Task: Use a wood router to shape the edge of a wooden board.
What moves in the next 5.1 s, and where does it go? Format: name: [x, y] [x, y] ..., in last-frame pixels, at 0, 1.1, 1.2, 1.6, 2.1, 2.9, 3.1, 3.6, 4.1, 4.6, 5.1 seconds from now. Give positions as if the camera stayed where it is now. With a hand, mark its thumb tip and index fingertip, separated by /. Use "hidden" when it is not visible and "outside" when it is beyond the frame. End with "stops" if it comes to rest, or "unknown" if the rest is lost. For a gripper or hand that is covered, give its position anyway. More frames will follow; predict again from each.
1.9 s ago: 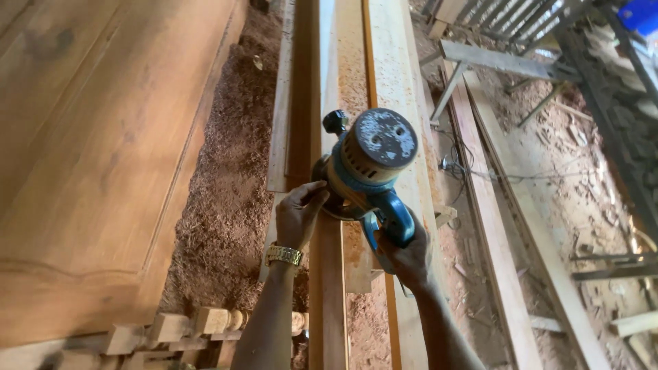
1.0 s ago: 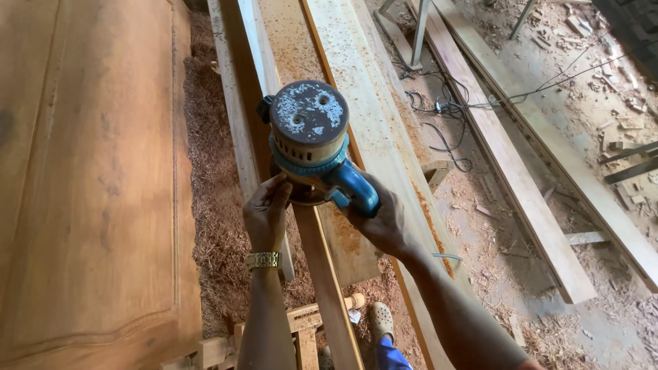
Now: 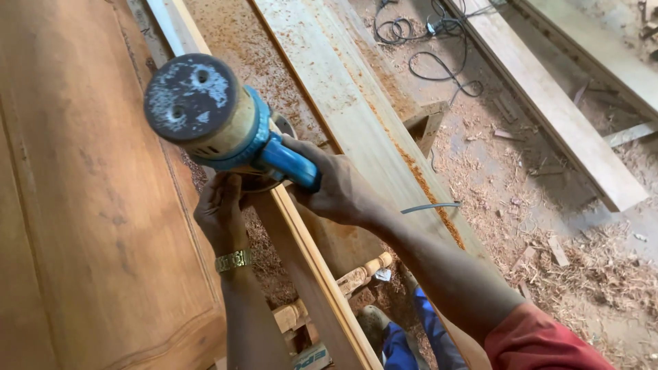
blue wood router: [226, 128] [221, 112] [221, 110] [215, 109] [221, 107] [218, 105] [218, 105] [213, 106] [219, 108] [227, 115] [242, 124]
left hand: [233, 180]/[226, 172] [228, 166]/[219, 156] [226, 165]/[218, 155] [218, 162]/[210, 152] [213, 158]/[206, 148] [213, 157]/[203, 145] [214, 158]/[204, 146] [212, 157]/[203, 144] [215, 153]/[207, 144] [218, 156]/[211, 148] [226, 163]/[221, 155]
right hand: [292, 189]/[282, 139] [289, 170]/[275, 118] [283, 167]/[270, 117] [266, 168]/[261, 128] [270, 168]/[263, 136] [280, 165]/[272, 140] [279, 167]/[270, 137] [274, 168]/[265, 141] [277, 172]/[272, 154] [279, 180]/[274, 156] [293, 186]/[287, 164]

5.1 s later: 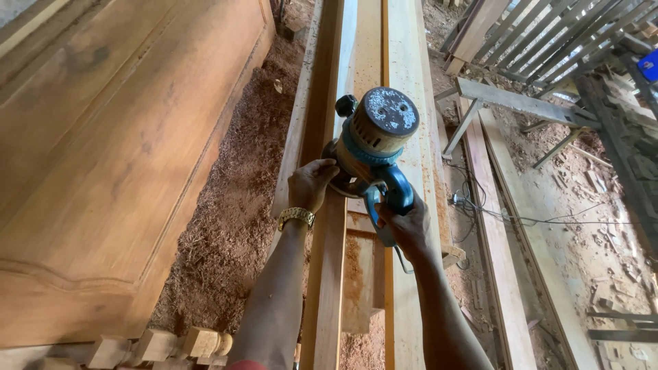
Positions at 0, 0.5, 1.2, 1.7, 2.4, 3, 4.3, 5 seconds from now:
blue wood router: [372, 150] [378, 171] [383, 220] [383, 241] [395, 296] [393, 331] [395, 334] [390, 330]
left hand: [336, 167]/[332, 160] [339, 189]/[333, 180] [341, 239]/[336, 228] [342, 261]/[335, 247] [348, 317]/[340, 299] [343, 353]/[338, 336] stops
right hand: [380, 206]/[385, 190] [384, 231]/[391, 209] [391, 290]/[401, 262] [394, 315]/[403, 281] outside/[420, 342] outside outside outside/[425, 369]

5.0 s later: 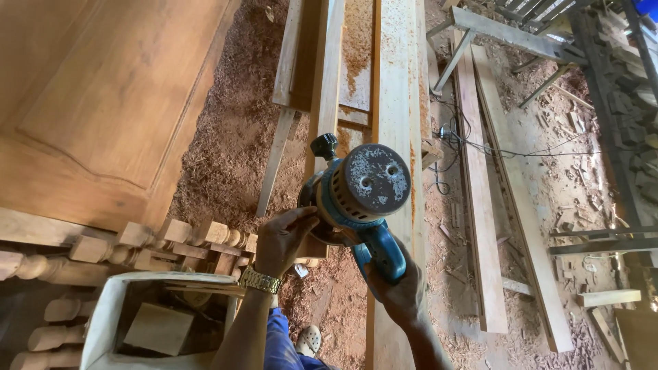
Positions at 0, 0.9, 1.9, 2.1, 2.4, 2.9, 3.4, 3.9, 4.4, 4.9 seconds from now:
blue wood router: [356, 203] [359, 197] [358, 169] [358, 160] [358, 149] [355, 132] [355, 124] [355, 116] [363, 104] [366, 96]
left hand: [314, 221]/[313, 208] [317, 214]/[315, 202] [317, 186]/[315, 174] [316, 178]/[314, 166] [316, 167]/[314, 155] [314, 156]/[312, 146] [315, 148]/[311, 137] [314, 141]/[311, 130] [320, 128]/[317, 117] [324, 120]/[321, 110]
right hand: [368, 265]/[381, 232] [369, 255]/[383, 223] [368, 229]/[383, 197] [367, 219]/[381, 188] [366, 209]/[379, 180] [364, 196]/[377, 167] [365, 187]/[377, 156] [364, 176]/[376, 149] [367, 167]/[379, 140] [369, 158]/[381, 132]

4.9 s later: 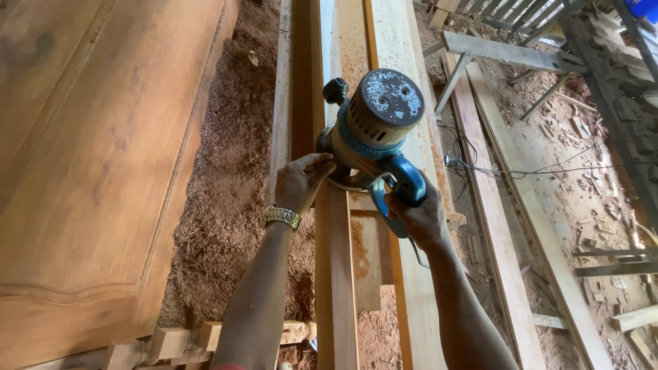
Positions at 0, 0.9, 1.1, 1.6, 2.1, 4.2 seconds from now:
blue wood router: [372, 139] [374, 123] [373, 120] [373, 116] [370, 114] [606, 161]
left hand: [335, 166]/[330, 156] [336, 154]/[329, 142] [335, 151]/[329, 139] [333, 145]/[328, 136] [329, 143]/[325, 132] [345, 130]/[318, 104]
right hand: [385, 197]/[392, 171] [387, 185]/[395, 164] [386, 182]/[394, 161] [387, 180]/[392, 161] [384, 176]/[389, 158] [640, 252]/[636, 259]

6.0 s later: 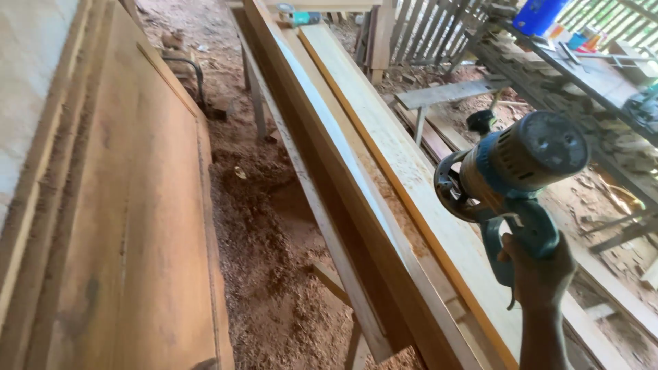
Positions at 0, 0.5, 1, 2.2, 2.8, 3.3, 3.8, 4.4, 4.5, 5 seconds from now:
blue wood router: [509, 175] [484, 168] [474, 145] [359, 82] [352, 66] [356, 66] stops
right hand: [508, 237]/[528, 221] [491, 228]/[509, 212] [477, 205]/[492, 194] [375, 115]/[384, 107] [372, 106]/[379, 94] [374, 105]/[378, 86] [372, 102]/[376, 89] stops

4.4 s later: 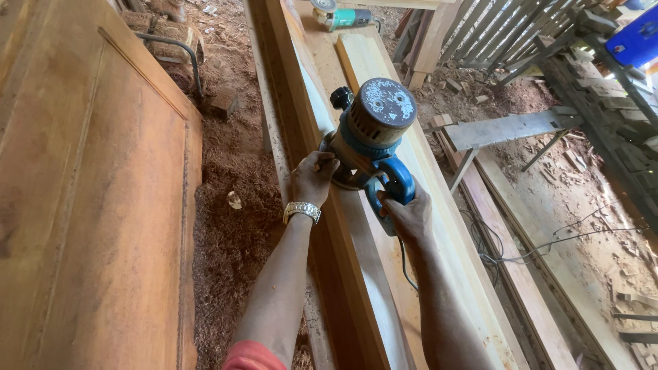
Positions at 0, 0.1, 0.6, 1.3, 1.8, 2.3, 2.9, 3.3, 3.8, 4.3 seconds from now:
blue wood router: [370, 141] [370, 142] [370, 146] [370, 150] [371, 151] [374, 157] [381, 171] [394, 193] [407, 210] [410, 216]
left hand: [337, 162]/[330, 157] [337, 162]/[331, 157] [337, 166]/[331, 162] [334, 169]/[331, 165] [341, 170]/[335, 165] [343, 175]/[337, 170] [350, 187]/[343, 183] [359, 207]/[353, 202] [370, 226]/[362, 220] [370, 230]/[363, 223]
right hand: [382, 197]/[387, 182] [381, 197]/[387, 182] [380, 201]/[388, 186] [379, 208]/[384, 186] [384, 208]/[391, 185] [389, 215]/[393, 196] [393, 230]/[400, 209] [406, 257]/[413, 233] [418, 279]/[425, 253] [419, 285]/[426, 260]

